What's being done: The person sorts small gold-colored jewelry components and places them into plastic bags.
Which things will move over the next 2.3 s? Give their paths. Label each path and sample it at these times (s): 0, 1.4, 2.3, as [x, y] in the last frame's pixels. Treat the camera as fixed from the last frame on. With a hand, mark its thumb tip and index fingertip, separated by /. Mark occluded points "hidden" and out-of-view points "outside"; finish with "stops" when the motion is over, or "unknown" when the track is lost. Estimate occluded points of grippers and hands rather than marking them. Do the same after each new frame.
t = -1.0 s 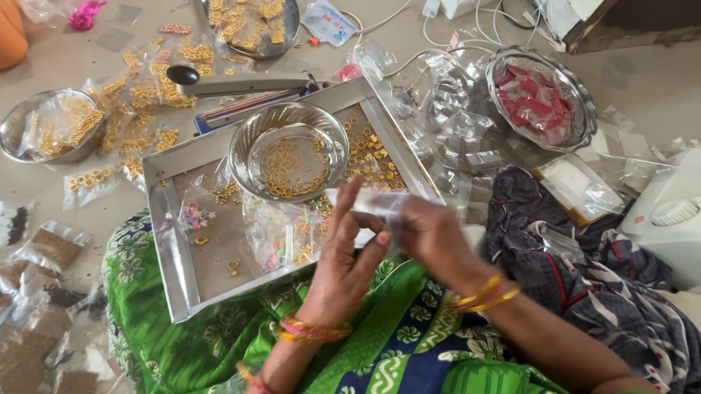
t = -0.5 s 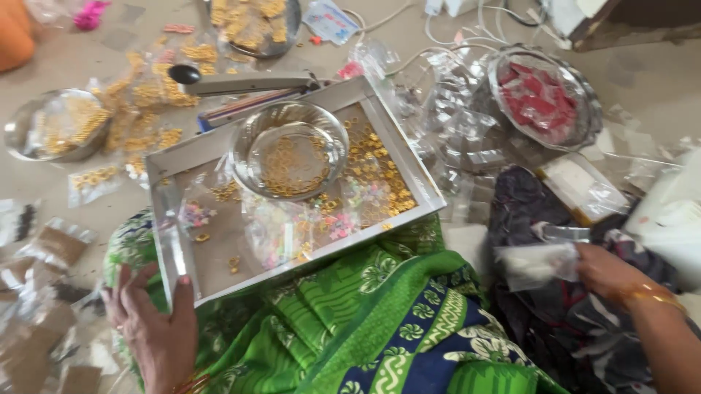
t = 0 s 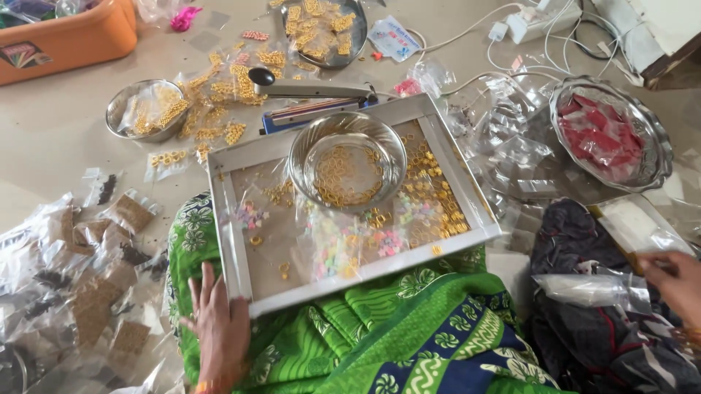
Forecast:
clear bag of colorful beads: [342, 243] [336, 246] [328, 243]
left hand: [240, 301]/[224, 274] [314, 264]/[289, 241] [282, 157]/[269, 151]
right hand: [640, 264]/[639, 260] [398, 266]/[393, 252] [539, 191]/[539, 185]

